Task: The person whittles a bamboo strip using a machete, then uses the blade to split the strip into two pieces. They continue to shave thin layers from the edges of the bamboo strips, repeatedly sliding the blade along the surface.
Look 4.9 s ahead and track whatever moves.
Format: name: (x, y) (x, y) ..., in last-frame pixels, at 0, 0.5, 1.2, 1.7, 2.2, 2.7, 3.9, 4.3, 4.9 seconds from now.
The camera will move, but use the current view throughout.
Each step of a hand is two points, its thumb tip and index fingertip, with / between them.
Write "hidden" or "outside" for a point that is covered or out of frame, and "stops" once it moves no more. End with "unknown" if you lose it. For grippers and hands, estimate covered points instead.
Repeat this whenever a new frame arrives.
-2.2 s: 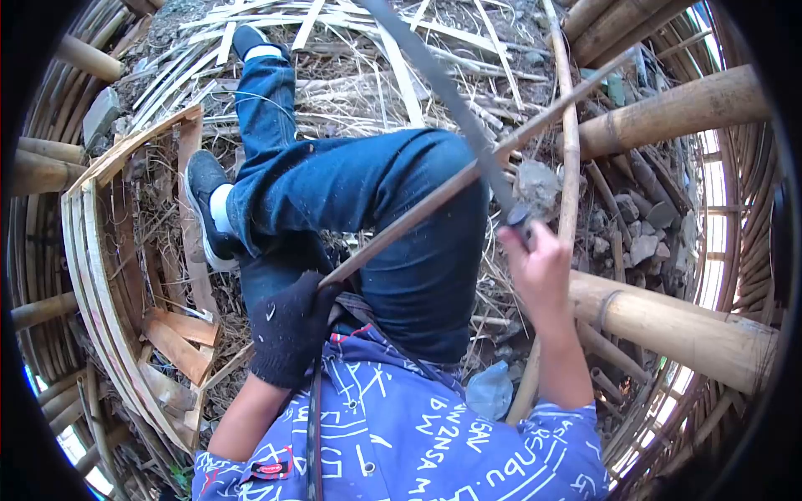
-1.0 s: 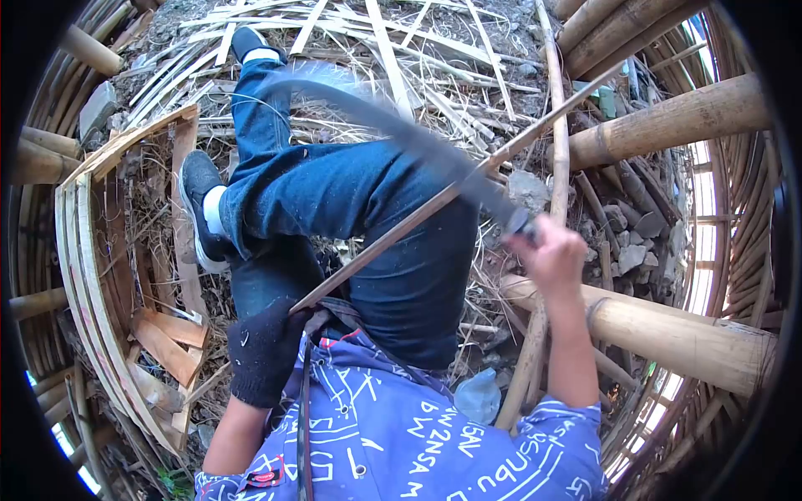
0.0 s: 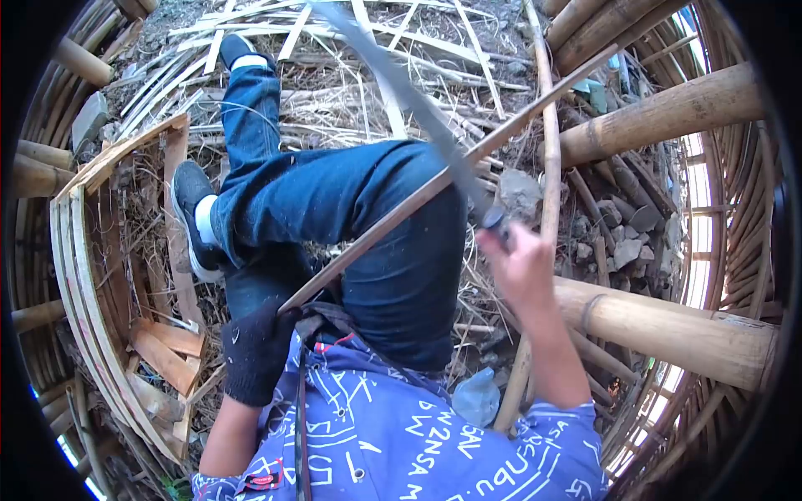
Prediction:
machete: (420, 113) (493, 124) (470, 112) (524, 108) (453, 111) (452, 110) (457, 115) (410, 131) (481, 126)
long bamboo strip: (396, 218) (397, 218) (387, 218) (396, 209) (399, 205) (406, 213) (395, 213) (387, 210) (365, 180)
left hand: (294, 310)/(286, 308) (287, 311)/(275, 315) (284, 314)/(272, 318) (276, 314)/(265, 318) (270, 315)/(260, 314) (273, 315)/(263, 316) (279, 315)/(271, 316) (276, 312)/(267, 312) (256, 311)/(250, 315)
right hand: (469, 239)/(507, 246) (495, 221)/(515, 233) (499, 216)/(516, 229) (521, 200)/(532, 213) (508, 212)/(530, 223) (505, 222)/(523, 224) (508, 217)/(529, 232) (497, 232)/(523, 234) (517, 214)/(530, 227)

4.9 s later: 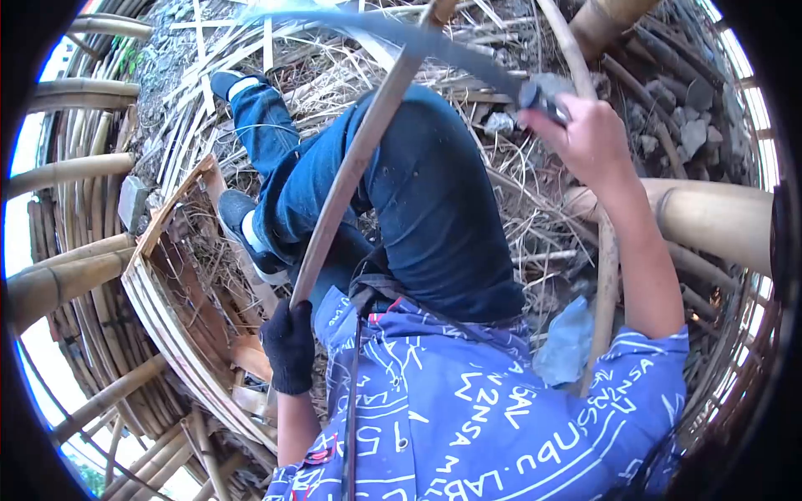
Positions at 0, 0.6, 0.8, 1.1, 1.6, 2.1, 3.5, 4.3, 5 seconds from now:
machete: (426, 41) (453, 15) (444, 26) (384, 28) (388, 41) (326, 44) (245, 218) (141, 105) (229, 117)
long bamboo strip: (365, 144) (373, 142) (379, 138) (385, 105) (357, 131) (293, 131) (197, 273) (202, 258) (218, 218)
left hand: (300, 299)/(299, 304) (299, 294)/(294, 297) (299, 292)/(291, 287) (310, 260)/(298, 240) (315, 242)/(323, 237) (277, 279)/(287, 289) (257, 356)/(243, 349) (218, 311)/(239, 316) (222, 264)/(237, 273)
right hand: (510, 119)/(547, 129) (513, 107)/(539, 121) (503, 131)/(525, 155) (472, 154)/(503, 183) (449, 191)/(470, 210) (421, 239)/(447, 240) (475, 300)/(490, 292) (324, 365)/(313, 333) (264, 159)/(273, 147)

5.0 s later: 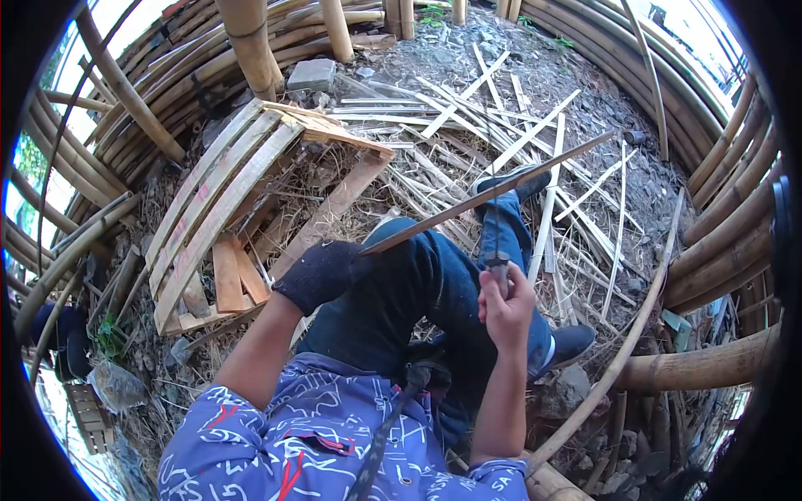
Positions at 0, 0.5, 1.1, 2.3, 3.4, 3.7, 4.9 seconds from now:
machete: (496, 225) (467, 194) (437, 180) (459, 184) (469, 197) (446, 208) (499, 198)
long bamboo strip: (407, 234) (417, 217) (390, 238) (400, 224) (411, 220) (418, 220) (411, 238)
left hand: (375, 255)/(361, 263) (374, 233)/(375, 224) (379, 244)/(380, 230) (382, 237)/(380, 229) (372, 239)/(371, 230) (370, 239)/(368, 233) (377, 250)/(371, 247)
right hand: (481, 270)/(485, 266) (455, 278)/(459, 276) (467, 253)/(481, 259) (477, 257)/(490, 268) (493, 268)/(510, 279) (484, 271)/(501, 279) (512, 268)/(526, 288)

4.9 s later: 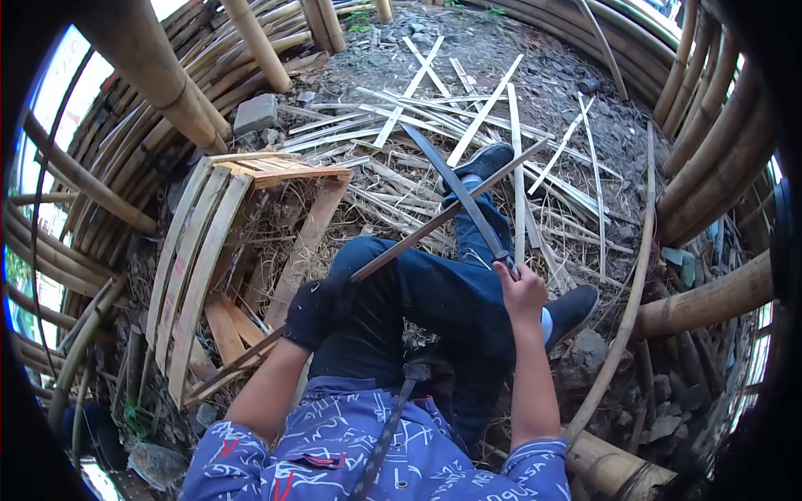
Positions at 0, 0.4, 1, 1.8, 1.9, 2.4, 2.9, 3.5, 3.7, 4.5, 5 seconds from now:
machete: (461, 194) (439, 209) (506, 182) (459, 204) (452, 190) (456, 195) (407, 202) (371, 247) (370, 244) (460, 206) (443, 282)
long bamboo strip: (381, 261) (402, 245) (398, 251) (398, 249) (401, 243) (404, 241) (363, 260) (340, 284) (336, 285) (370, 250) (371, 263)
left hand: (351, 282)/(345, 280) (346, 285)/(342, 281) (347, 287)/(343, 278) (347, 284)/(342, 274) (348, 286)/(343, 276) (348, 279)/(344, 273) (349, 281)/(343, 271) (325, 302)/(325, 285) (310, 317)/(306, 311) (350, 266)/(350, 260) (349, 274)/(330, 283)
right hand: (492, 261)/(513, 276) (491, 272)/(515, 278) (518, 250)/(535, 266) (499, 264)/(528, 271) (487, 267)/(515, 274) (495, 259)/(519, 268) (454, 286)/(476, 302) (392, 340)/(403, 355) (388, 341)/(399, 353) (468, 337)/(476, 350) (448, 334)/(449, 344)

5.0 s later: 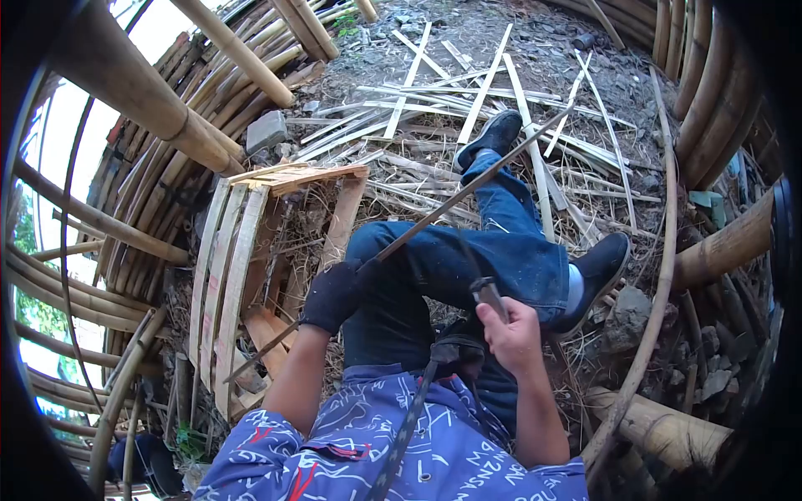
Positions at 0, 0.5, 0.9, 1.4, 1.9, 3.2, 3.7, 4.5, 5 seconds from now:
machete: (466, 250) (407, 234) (453, 207) (485, 168) (504, 177) (495, 202) (500, 210) (462, 230) (434, 244)
long bamboo strip: (395, 245) (405, 245) (399, 263) (403, 264) (404, 259) (376, 291) (367, 278) (413, 269) (412, 265)
left hand: (373, 260)/(358, 273) (383, 257)/(377, 268) (387, 275)/(375, 286) (386, 279)/(370, 291) (378, 278)/(363, 287) (358, 341)/(350, 332) (365, 302)/(359, 286) (412, 277)/(409, 273) (408, 275)/(409, 268)
right hand: (479, 303)/(482, 314) (477, 287)/(495, 288) (510, 269)/(537, 278) (526, 242)/(549, 255) (513, 276)/(519, 290) (500, 329)/(507, 319) (489, 334)/(501, 321) (474, 357)/(475, 339) (472, 377)/(461, 356)

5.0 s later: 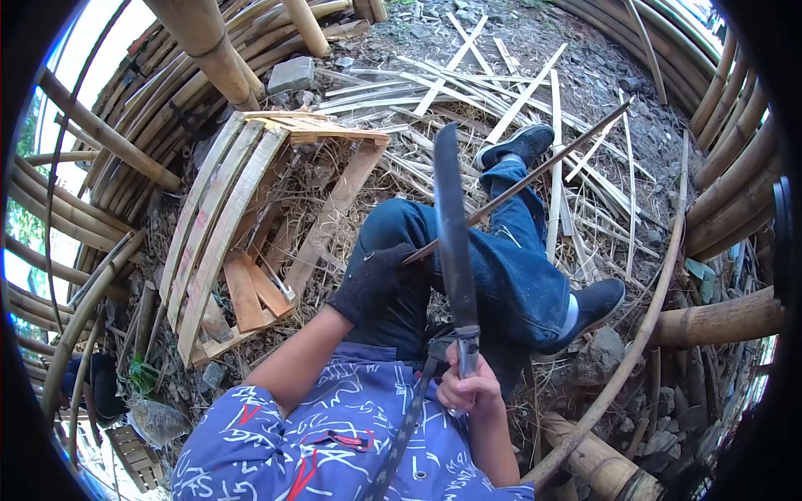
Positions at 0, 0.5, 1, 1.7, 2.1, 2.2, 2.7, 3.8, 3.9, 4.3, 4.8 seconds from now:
machete: (455, 238) (501, 224) (476, 228) (463, 223) (411, 248) (416, 247) (421, 250) (512, 219) (485, 180) (500, 148) (455, 146)
long bamboo strip: (422, 252) (428, 260) (402, 277) (390, 262) (392, 260) (392, 260) (394, 257) (417, 243) (421, 239) (423, 222) (428, 210)
left hand: (417, 262)/(418, 254) (420, 268)/(424, 251) (380, 299)/(388, 263) (360, 288)/(353, 287) (362, 290)/(360, 285) (362, 294)/(361, 286) (361, 283)/(362, 281) (374, 275)/(361, 286) (373, 276)/(361, 285) (356, 280)/(358, 267) (355, 286)/(360, 270)
right hand: (460, 380)/(453, 357) (476, 346)/(484, 337) (462, 332)/(470, 332) (453, 339)/(460, 336) (453, 338)/(468, 323) (461, 335)/(476, 321) (466, 345)/(482, 330) (521, 284)/(524, 279) (512, 273)/(523, 265) (529, 228)/(541, 228) (506, 213)/(522, 221)

